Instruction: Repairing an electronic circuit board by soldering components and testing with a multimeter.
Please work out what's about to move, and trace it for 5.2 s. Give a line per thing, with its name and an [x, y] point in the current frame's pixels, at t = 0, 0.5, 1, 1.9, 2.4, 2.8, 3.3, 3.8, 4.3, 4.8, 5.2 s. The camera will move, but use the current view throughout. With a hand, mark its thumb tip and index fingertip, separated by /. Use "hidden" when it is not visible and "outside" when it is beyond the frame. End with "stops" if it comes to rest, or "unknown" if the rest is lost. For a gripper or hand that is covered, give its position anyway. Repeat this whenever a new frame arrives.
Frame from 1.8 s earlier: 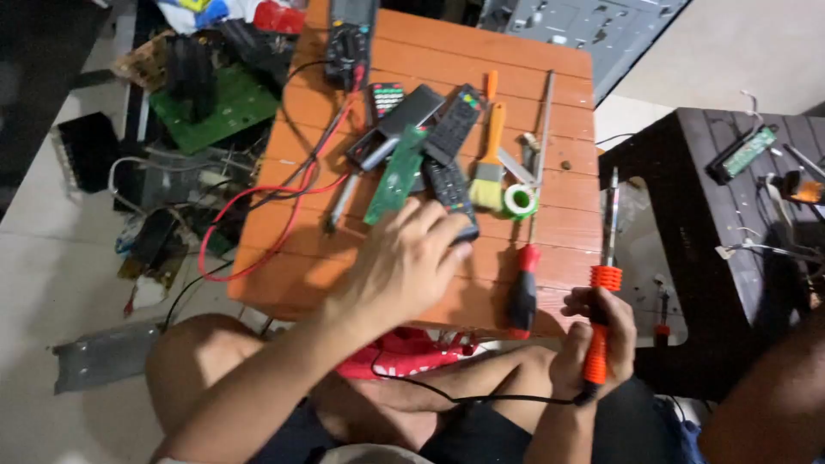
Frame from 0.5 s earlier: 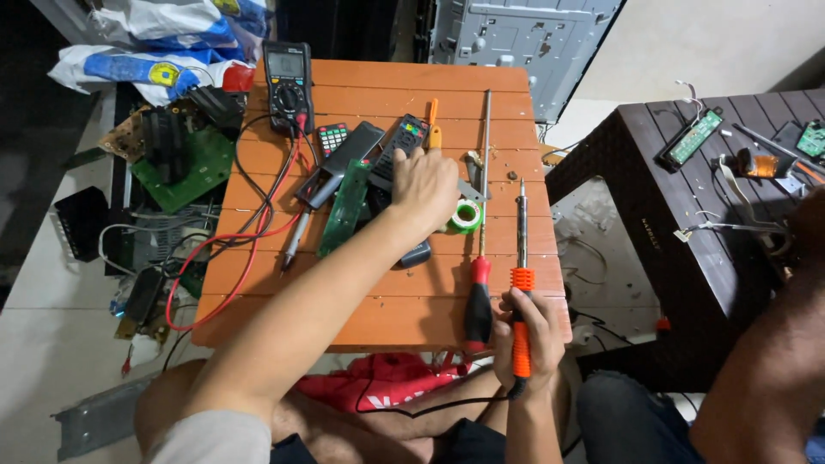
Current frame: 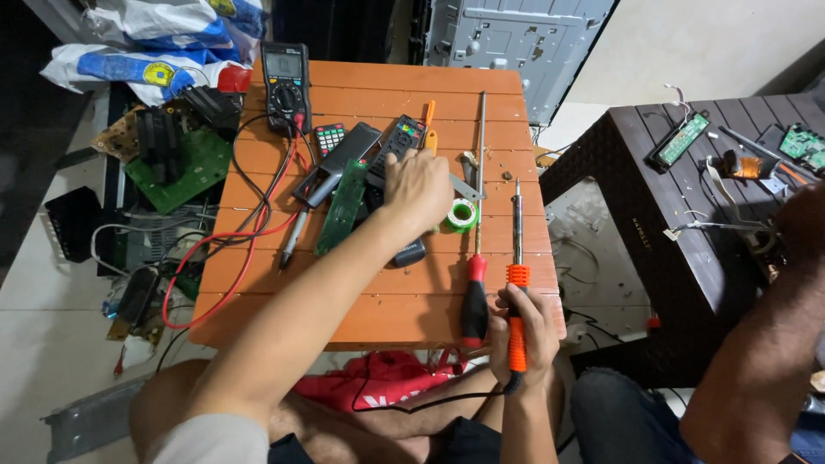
orange soldering iron: [518, 276] [541, 283] [533, 263] [425, 233] [395, 200] [423, 205] [416, 226] [413, 229] [411, 230] stops
green spool of solder wire: [462, 214] [466, 201] [436, 225] [376, 316] [323, 278] [280, 225] [288, 227] [294, 229] stops
left hand: [434, 182]/[435, 189] [466, 210]/[460, 191] [422, 230]/[454, 199] [360, 335]/[384, 306] [332, 266]/[335, 253] [291, 209]/[280, 208] [289, 206]/[282, 209] [293, 208]/[287, 212] [296, 210]/[290, 214] [300, 215]/[298, 215] [301, 214]/[298, 214]
right hand: [497, 313]/[510, 288] [520, 322]/[536, 293] [509, 297]/[520, 272] [412, 266]/[416, 255] [392, 236]/[395, 219] [448, 225]/[440, 200] [445, 243]/[437, 222] [443, 248]/[432, 225] [440, 247]/[430, 226] [427, 242]/[420, 222] [427, 242]/[419, 221]

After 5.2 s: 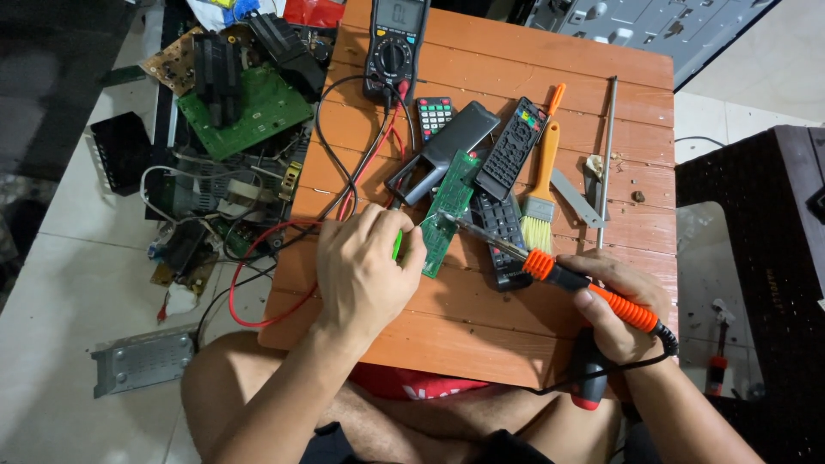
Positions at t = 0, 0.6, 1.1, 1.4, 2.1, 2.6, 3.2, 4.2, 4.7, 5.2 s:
orange soldering iron: [539, 266] [538, 267] [538, 267] [538, 267] [538, 265] [540, 265] [541, 266] [551, 253] stops
right hand: [569, 295]/[557, 260] [574, 296]/[560, 263] [576, 294]/[561, 260] [574, 295]/[559, 261] [573, 293]/[560, 260] [578, 293]/[560, 258] [580, 295]/[561, 259] [610, 269]/[582, 249] stops

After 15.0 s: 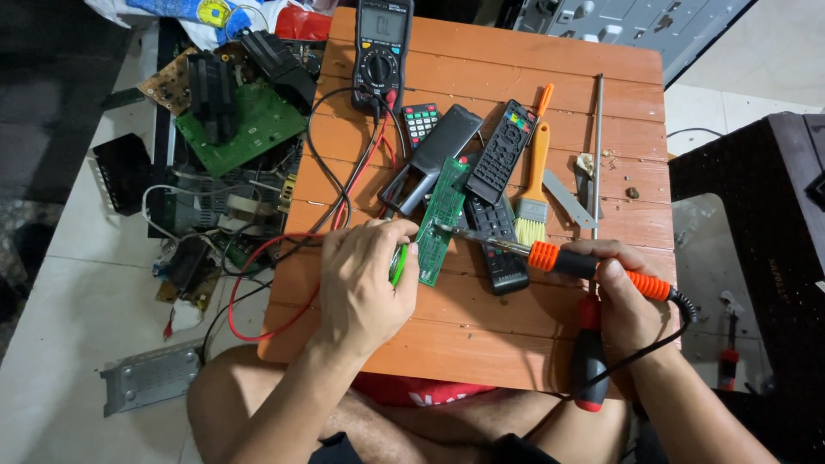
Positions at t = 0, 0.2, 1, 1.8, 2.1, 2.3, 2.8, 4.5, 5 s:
orange soldering iron: [544, 256] [544, 257] [538, 258] [692, 314] [530, 393] [269, 424] outside [757, 334] [753, 330]
green spool of solder wire: [398, 264] [398, 265] [397, 266] [430, 297] [444, 310] stops
left hand: [410, 243]/[413, 226] [409, 244]/[412, 224] [407, 243]/[409, 226] [476, 351]/[457, 305] outside outside outside [553, 28]/[543, 47] [549, 48]/[536, 49]
right hand: [605, 265]/[573, 252] [605, 263]/[575, 251] [603, 269]/[571, 254] [742, 384]/[726, 329] outside/[573, 395] outside/[318, 429] outside [757, 402]/[781, 359] [758, 394]/[778, 353]

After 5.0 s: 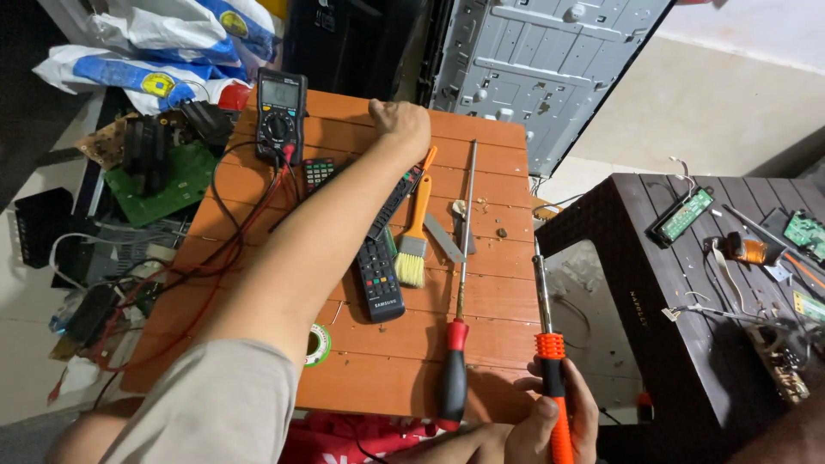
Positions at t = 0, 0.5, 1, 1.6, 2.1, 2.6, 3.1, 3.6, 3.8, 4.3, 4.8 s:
orange soldering iron: [550, 347] [551, 353] [551, 351] [550, 352] [548, 353] [546, 353] [549, 355] [549, 354] [549, 354] [584, 368] [493, 408]
left hand: [418, 131]/[409, 132] [405, 125]/[412, 118] [414, 129]/[396, 121] [409, 139]/[411, 126] [401, 124]/[404, 131] [403, 131]/[414, 135] [404, 126]/[407, 131] [409, 130]/[417, 135] [411, 127]/[415, 133] [433, 105]/[437, 108] [376, 392]/[388, 383]
right hand: [550, 401]/[573, 366] [548, 405]/[573, 372] [548, 403]/[573, 371] [549, 401]/[573, 373] [547, 402]/[570, 373] [545, 402]/[572, 375] [546, 402]/[572, 375] [547, 403]/[574, 375] [546, 400]/[573, 375] [568, 427]/[584, 382] [423, 462]/[469, 454]

